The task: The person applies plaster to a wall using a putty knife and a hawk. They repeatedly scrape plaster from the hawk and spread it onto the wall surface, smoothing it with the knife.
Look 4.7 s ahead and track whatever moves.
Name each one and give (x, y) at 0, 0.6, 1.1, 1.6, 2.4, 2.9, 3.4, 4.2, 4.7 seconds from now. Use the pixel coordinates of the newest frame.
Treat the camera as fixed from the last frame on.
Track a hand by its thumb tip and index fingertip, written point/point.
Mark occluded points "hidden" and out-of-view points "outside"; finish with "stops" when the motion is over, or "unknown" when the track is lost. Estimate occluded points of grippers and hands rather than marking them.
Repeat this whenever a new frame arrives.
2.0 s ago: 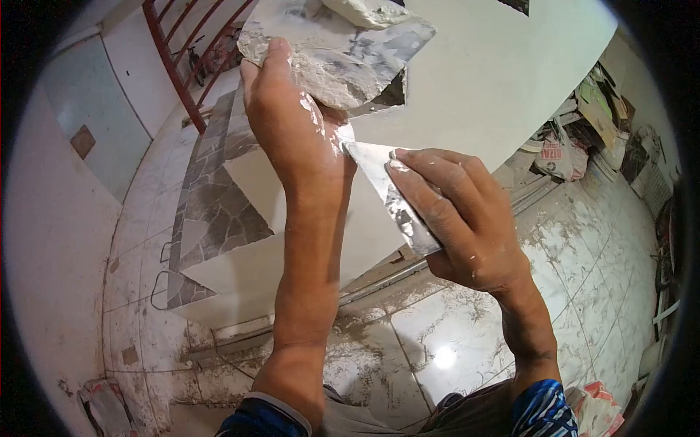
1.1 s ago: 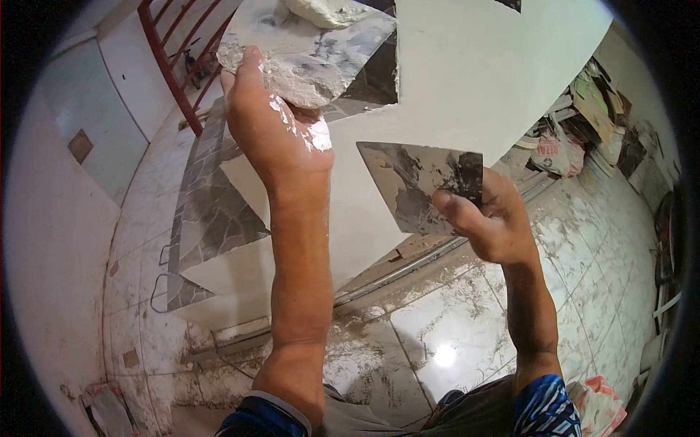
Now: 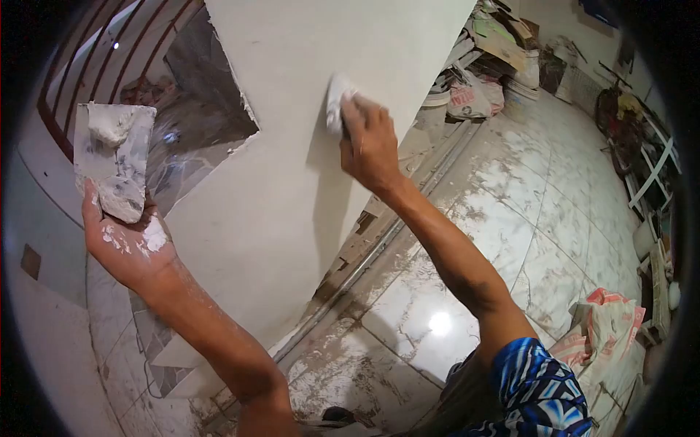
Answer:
metal hawk plate loaded with plaster: (115, 155) (103, 159) (96, 165) (103, 149) (109, 154) (110, 151) (107, 155) (96, 166) (102, 166)
wide putty knife with black grip: (343, 106) (341, 98) (410, 96) (315, 169) (280, 171) (308, 182) (282, 166) (320, 105) (250, 163)
left hand: (84, 182)/(98, 166) (77, 189)/(91, 169) (72, 193)/(87, 171) (72, 184)/(85, 161) (72, 182)/(88, 160) (74, 182)/(90, 159) (73, 184)/(86, 163) (66, 196)/(77, 176) (72, 191)/(85, 171)
right hand: (353, 131)/(344, 97) (351, 127)/(343, 98) (409, 102)/(410, 96) (333, 186)/(316, 159) (299, 187)/(284, 161) (327, 197)/(311, 175) (309, 176)/(288, 152) (329, 128)/(319, 95) (279, 176)/(258, 148)

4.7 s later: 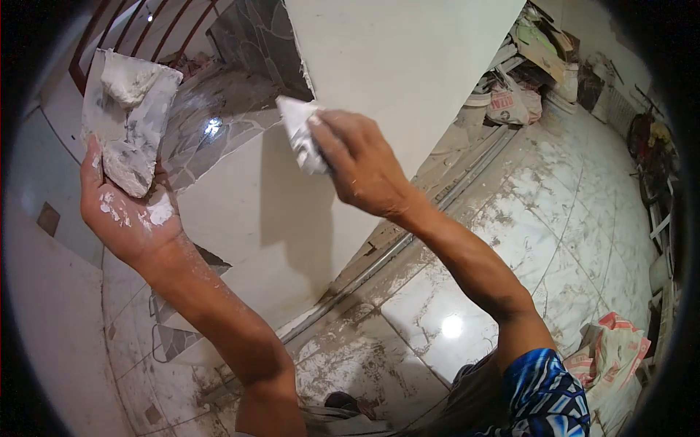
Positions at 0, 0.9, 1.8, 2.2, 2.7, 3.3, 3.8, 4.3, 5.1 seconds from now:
metal hawk plate loaded with plaster: (129, 117) (133, 108) (127, 111) (129, 110) (120, 119) (125, 115) (124, 116) (125, 116) (339, 100)
wide putty knife with black grip: (304, 134) (345, 174) (396, 108) (324, 153) (442, 82) (428, 74) (372, 111) (432, 95) (469, 172)
left hand: (89, 142)/(107, 122) (91, 133)/(110, 115) (88, 137)/(104, 116) (86, 139)/(104, 116) (90, 143)/(106, 128) (88, 144)/(106, 125) (89, 141)/(108, 121) (89, 143)/(107, 124) (285, 73)/(290, 64)
right hand: (334, 153)/(317, 119) (370, 180)/(354, 158) (391, 126)/(394, 89) (348, 171)/(329, 144) (434, 97)/(442, 72) (424, 94)/(428, 63) (387, 132)/(375, 100) (427, 111)/(434, 89) (479, 172)/(471, 168)

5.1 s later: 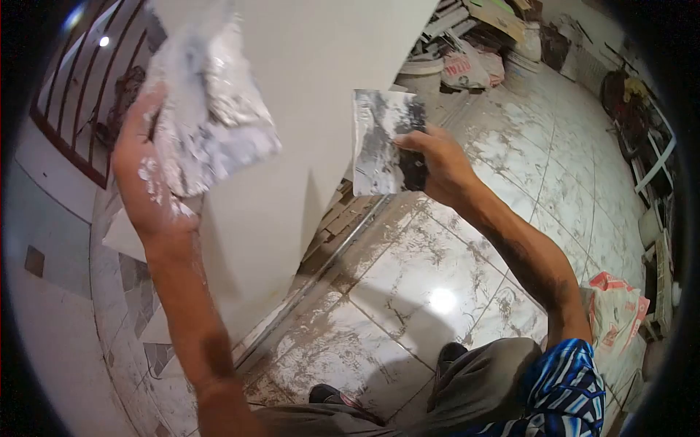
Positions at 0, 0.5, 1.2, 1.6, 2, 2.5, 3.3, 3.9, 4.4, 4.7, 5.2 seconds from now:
metal hawk plate loaded with plaster: (210, 104) (364, 232) (338, 224) (360, 211) (381, 206) (401, 216) (402, 228) (395, 244) (351, 282) (349, 288) (328, 281)
wide putty knife with black grip: (388, 142) (428, 235) (429, 236) (407, 266) (406, 266) (410, 265) (417, 260) (422, 251) (434, 236) (410, 253) (364, 287)
left hand: (145, 100)/(166, 84) (348, 215)/(364, 212) (318, 207)/(325, 199) (345, 201)/(334, 180) (373, 210)/(356, 182) (395, 234)/(386, 202) (396, 247)/(394, 215) (398, 255)/(396, 223) (341, 260)/(343, 259) (337, 272)/(347, 269) (315, 265)/(327, 261)
right hand: (399, 140)/(391, 137) (426, 255)/(423, 220) (437, 253)/(429, 233) (415, 271)/(408, 270) (415, 268)/(407, 262) (419, 264)/(410, 260) (422, 256)/(415, 255) (433, 245)/(423, 242) (446, 238)/(439, 234) (415, 276)/(405, 253) (383, 303)/(364, 286)

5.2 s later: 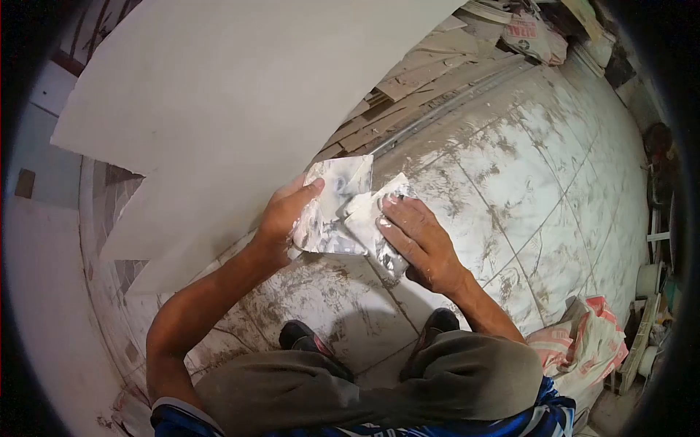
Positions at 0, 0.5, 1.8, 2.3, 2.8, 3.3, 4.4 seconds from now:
metal hawk plate loaded with plaster: (334, 204) (320, 195) (322, 199) (323, 203) (320, 200) (316, 197) (314, 193)
wide putty knife with black grip: (381, 224) (403, 209) (398, 212) stops
left hand: (321, 179)/(338, 177) (304, 173)/(321, 165) (307, 176)/(319, 168) (308, 178)/(319, 165) (307, 178)/(318, 167) (303, 173)/(312, 162) (299, 170)/(310, 162)
right hand: (398, 250)/(382, 222) (425, 229)/(402, 206) (420, 235)/(400, 210) (415, 240)/(399, 211) (414, 236)/(398, 210) (415, 239)/(400, 213) (417, 233)/(402, 208)

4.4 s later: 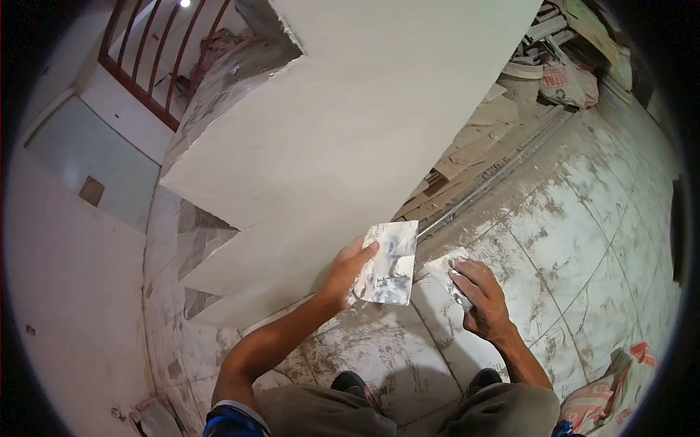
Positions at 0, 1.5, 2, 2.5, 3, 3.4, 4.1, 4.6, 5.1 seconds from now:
metal hawk plate loaded with plaster: (386, 262) (388, 263) (384, 263) (385, 269) (387, 271) (388, 271) (384, 265) (384, 265) (371, 256)
wide putty knife with black grip: (450, 279) (452, 276) (453, 282) (425, 290) (468, 261) (467, 259) (448, 288) (426, 291) (452, 251)
left hand: (375, 243)/(384, 237) (379, 245)/(389, 237) (379, 241)/(389, 237) (380, 245)/(385, 240) (379, 246)/(383, 244) (383, 250)/(392, 251) (370, 238)/(384, 236) (377, 241)/(386, 235) (361, 232)/(370, 224)
right hand: (467, 296)/(454, 276) (469, 296)/(455, 273) (464, 299)/(454, 280) (441, 312)/(422, 294) (473, 276)/(470, 262) (478, 272)/(471, 258) (468, 292)/(446, 276) (438, 316)/(421, 303) (473, 266)/(431, 256)

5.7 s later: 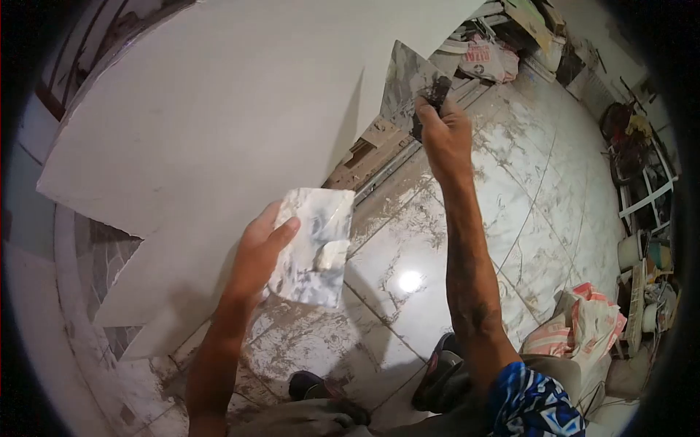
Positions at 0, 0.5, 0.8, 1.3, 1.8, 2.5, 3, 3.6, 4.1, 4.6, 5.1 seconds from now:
metal hawk plate loaded with plaster: (312, 246) (293, 266) (286, 265) (273, 256) (285, 269) (276, 272) (280, 262) stops
wide putty knife with black grip: (413, 90) (400, 60) (381, 57) (311, 119) (390, 71) (398, 67) (318, 153) (358, 87) (396, 96) (367, 133) (327, 126)
left hand: (295, 219)/(300, 203) (273, 238)/(281, 217) (264, 238)/(272, 218) (248, 229)/(253, 203) (262, 241)/(264, 207) (251, 245)/(252, 208) (252, 238)/(259, 203) stops
right hand: (418, 99)/(412, 96) (399, 84)/(404, 54) (372, 84)/(382, 48) (310, 151)/(309, 113) (388, 74)/(389, 72) (393, 89)/(399, 64) (321, 178)/(319, 143) (353, 117)/(361, 83) (380, 121)/(398, 90) (356, 155)/(370, 131) (347, 150)/(343, 113)

